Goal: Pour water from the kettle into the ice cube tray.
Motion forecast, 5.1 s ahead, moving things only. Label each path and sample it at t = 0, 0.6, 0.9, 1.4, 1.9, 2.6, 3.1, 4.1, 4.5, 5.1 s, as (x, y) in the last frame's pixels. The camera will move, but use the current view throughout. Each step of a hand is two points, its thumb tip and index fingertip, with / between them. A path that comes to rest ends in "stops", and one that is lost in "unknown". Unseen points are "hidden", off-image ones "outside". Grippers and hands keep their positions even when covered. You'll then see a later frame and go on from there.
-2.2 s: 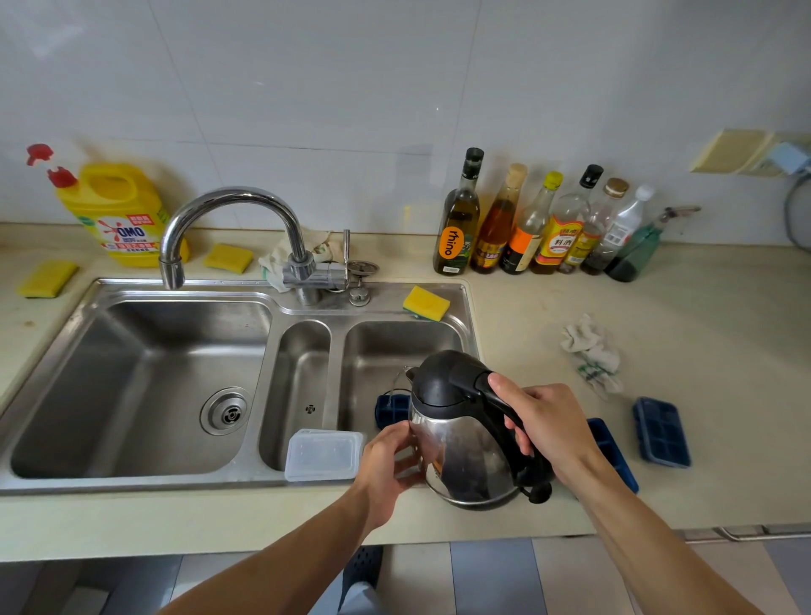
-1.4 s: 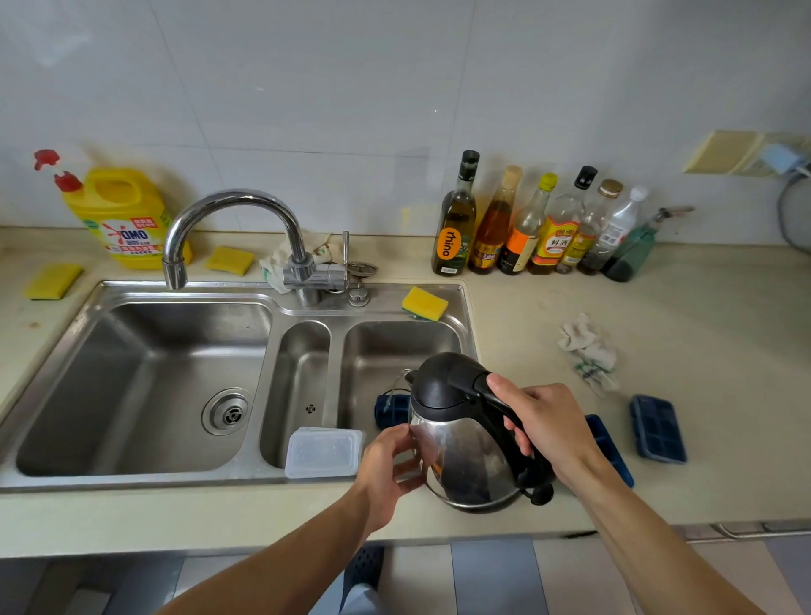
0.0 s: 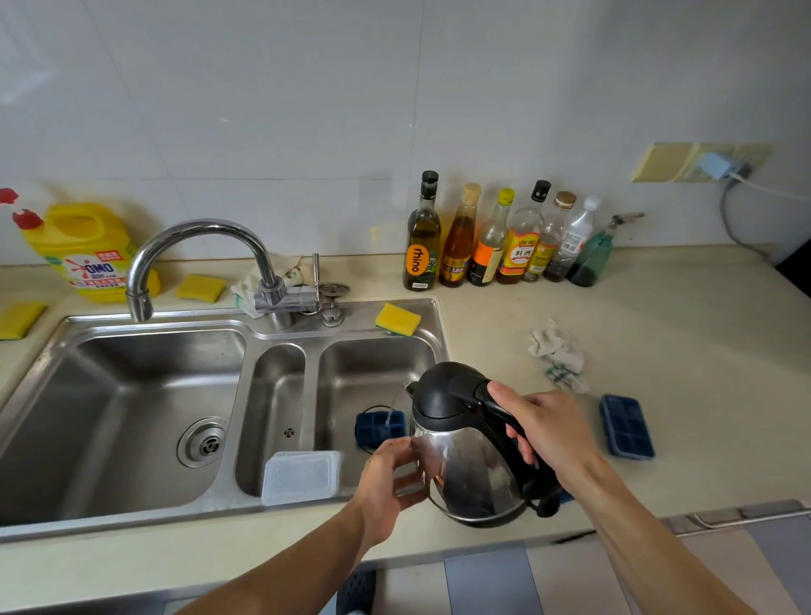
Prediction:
steel kettle with black lid and handle: (469, 444) (477, 444) (477, 441) (471, 432) (463, 431) (456, 379) (491, 323) (499, 313) stops
clear plastic tray lid: (302, 476) (302, 476) (302, 476) (302, 476) (302, 476) (302, 476) (302, 476) (302, 476) (305, 479) (359, 428)
left hand: (409, 444)/(421, 448) (418, 444)/(430, 449) (419, 440)/(430, 445) (413, 432)/(426, 438) (405, 432)/(420, 436) (404, 365)/(408, 365) (457, 313)/(455, 306) (282, 437)/(284, 444) (270, 470)/(272, 484) (326, 414)/(325, 415)
right hand: (492, 382)/(513, 439) (501, 382)/(520, 438) (501, 377)/(519, 432) (492, 369)/(513, 423) (485, 368)/(508, 420) (506, 333)/(499, 384) (532, 297)/(515, 326) (348, 439)/(360, 442) (329, 480)/(337, 474) (386, 418)/(388, 417)

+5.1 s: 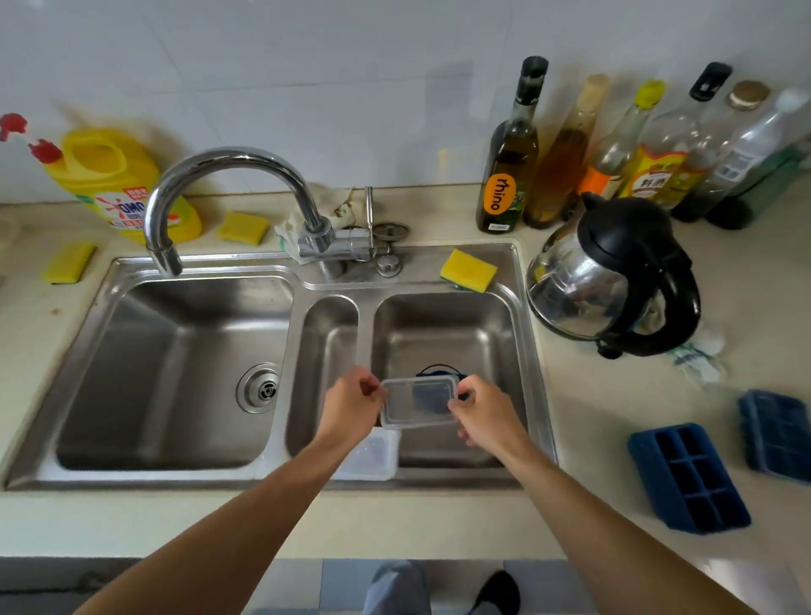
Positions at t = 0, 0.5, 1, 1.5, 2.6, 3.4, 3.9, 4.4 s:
blue ice cube tray: (435, 391) (435, 391) (435, 391) (435, 391) (440, 390) (487, 360) (481, 342) (470, 322)
clear plastic tray lid: (418, 401) (443, 390) (442, 392) (441, 395) (441, 395) (485, 358) (479, 337) (468, 319)
left hand: (381, 389)/(379, 391) (414, 377)/(418, 383) (415, 380)/(414, 379) (416, 385)/(416, 383) (412, 386)/(417, 388) (461, 330)/(472, 354) (447, 285)/(466, 328) (439, 269)/(448, 301)
right hand: (451, 398)/(453, 395) (462, 393)/(464, 386) (466, 388)/(464, 385) (465, 391)/(465, 394) (463, 391)/(462, 399) (491, 324)/(514, 350) (496, 315)/(501, 337) (494, 305)/(489, 338)

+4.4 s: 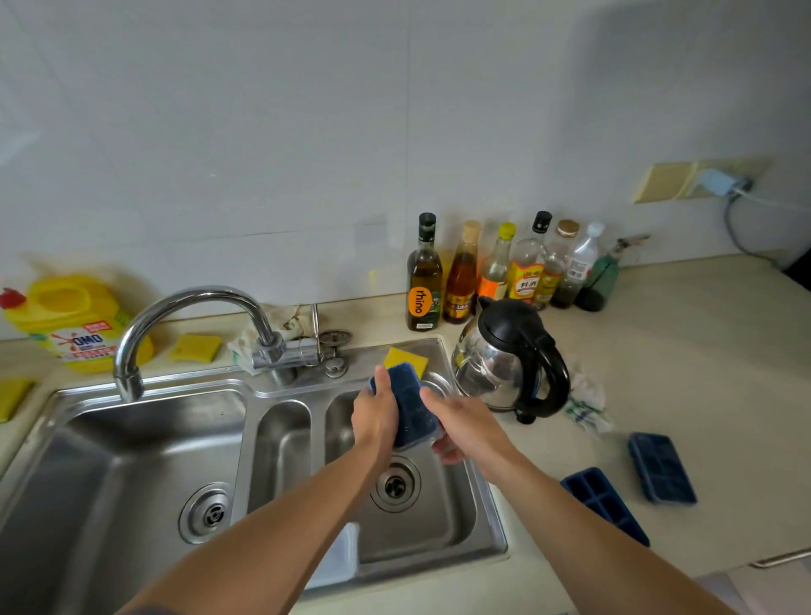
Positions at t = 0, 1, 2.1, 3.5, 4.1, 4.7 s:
blue ice cube tray: (407, 406) (426, 421) (420, 402) (397, 338) (445, 385) (665, 444)
clear plastic tray lid: (407, 404) (426, 419) (420, 401) (396, 337) (445, 382) (666, 442)
left hand: (378, 366)/(389, 392) (417, 367)/(417, 394) (402, 361)/(405, 389) (386, 299)/(386, 306) (424, 349)/(435, 378) (643, 440)/(642, 442)
right hand: (422, 390)/(423, 417) (443, 359)/(440, 397) (436, 375)/(421, 419) (390, 353)/(383, 341) (457, 376)/(458, 404) (679, 445)/(676, 464)

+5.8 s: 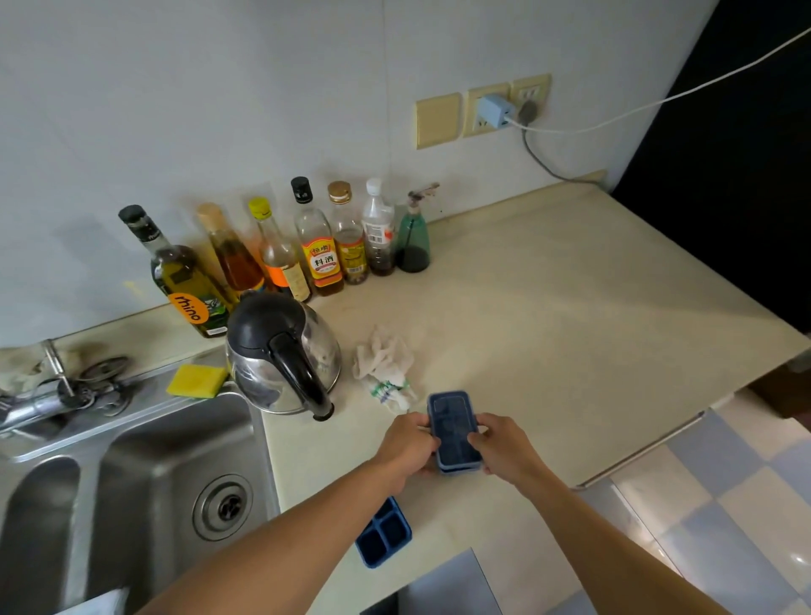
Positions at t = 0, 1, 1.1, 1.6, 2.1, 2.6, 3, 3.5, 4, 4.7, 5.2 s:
steel kettle with black lid and handle: (283, 354) (283, 354) (283, 354) (283, 354) (283, 354) (283, 354) (283, 354) (283, 354) (283, 354) (273, 354) (255, 381)
blue ice cube tray: (381, 530) (373, 514) (372, 515) (385, 496) (334, 493) (188, 512) (197, 497) (211, 501) (194, 503) (173, 532) (173, 532)
left hand: (431, 441)/(442, 427) (336, 478)/(342, 483) (334, 484)/(340, 486) (338, 481)/(346, 476) (288, 482)/(301, 486) (155, 519)/(163, 526) (167, 510)/(174, 510) (178, 517)/(189, 517) (169, 498)/(178, 497) (168, 486)/(182, 487) (173, 473)/(188, 475)
right hand: (475, 435)/(465, 424) (398, 501)/(409, 507) (402, 519)/(413, 525) (423, 493)/(423, 495) (365, 465)/(361, 471) (214, 487)/(217, 470) (216, 497)/(213, 479) (234, 498)/(236, 479) (211, 465)/(223, 442) (287, 340)/(287, 376) (264, 380)/(245, 427)

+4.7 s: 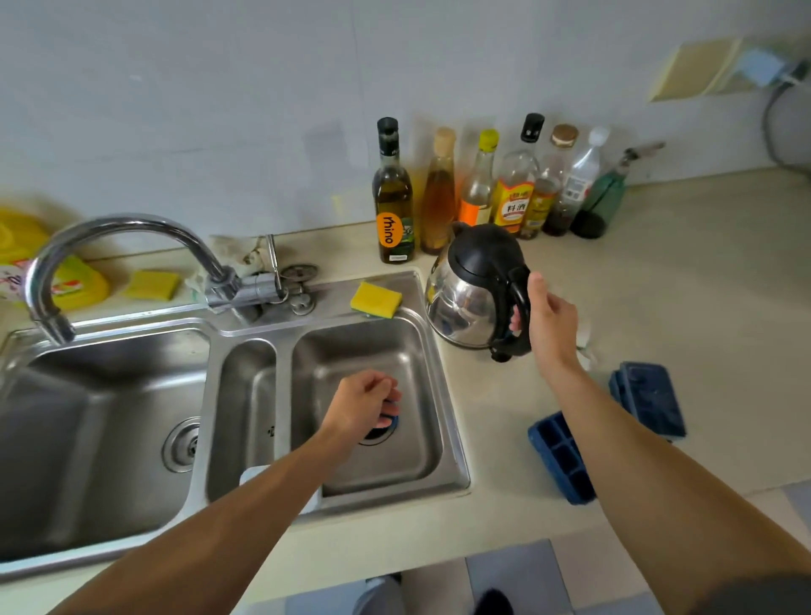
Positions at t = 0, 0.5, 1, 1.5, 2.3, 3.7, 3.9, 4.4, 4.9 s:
steel kettle with black lid and handle: (476, 288) (464, 309) (458, 382) (432, 425) (422, 437) (429, 441) (432, 443) (435, 446) (447, 449)
left hand: (384, 384)/(394, 388) (383, 374)/(393, 380) (380, 396)/(389, 394) (359, 432)/(387, 440) (351, 451)/(378, 461) (358, 459)/(382, 467) (362, 462)/(386, 470) (366, 464)/(387, 472) (374, 462)/(396, 472)
right hand: (532, 273)/(513, 310) (509, 307)/(481, 347) (517, 378)/(499, 431) (477, 412)/(475, 467) (422, 392)/(434, 454) (427, 389)/(440, 454) (430, 391)/(446, 456) (434, 394)/(448, 461) (453, 395)/(466, 462)

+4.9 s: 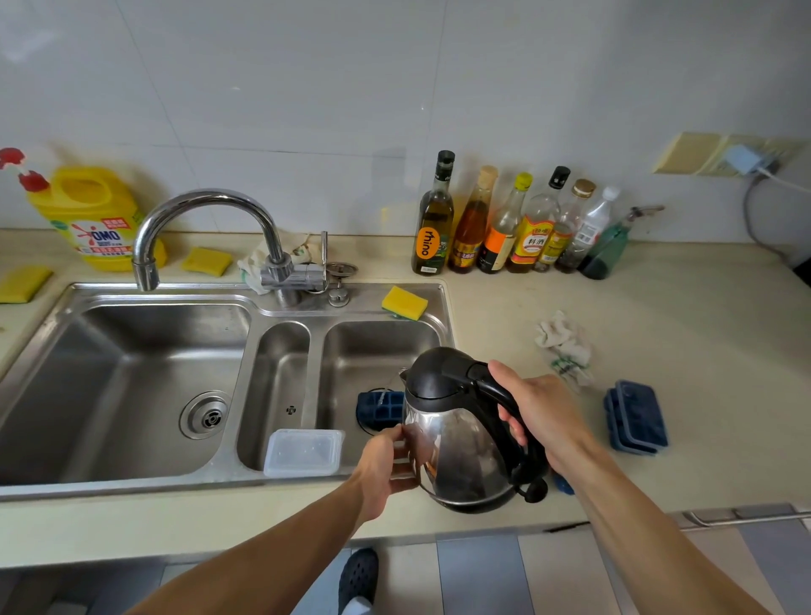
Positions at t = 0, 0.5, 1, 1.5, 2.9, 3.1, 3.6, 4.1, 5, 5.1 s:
steel kettle with black lid and handle: (464, 429) (473, 428) (479, 425) (478, 421) (493, 340) (500, 316) (509, 301) stops
left hand: (399, 432)/(416, 445) (406, 427)/(424, 441) (413, 424)/(432, 438) (411, 419)/(429, 432) (441, 314)/(455, 312) (461, 300)/(475, 292) (480, 290)/(481, 283) (385, 347)/(386, 348) (269, 444)/(271, 438) (267, 439)/(270, 436)
right hand: (491, 361)/(498, 414) (503, 361)/(508, 413) (512, 355)/(520, 410) (512, 350)/(518, 404) (553, 311)/(532, 344) (555, 292)/(532, 314) (556, 292)/(533, 318) (501, 311)/(495, 326) (328, 449)/(331, 459) (331, 444)/(330, 453)

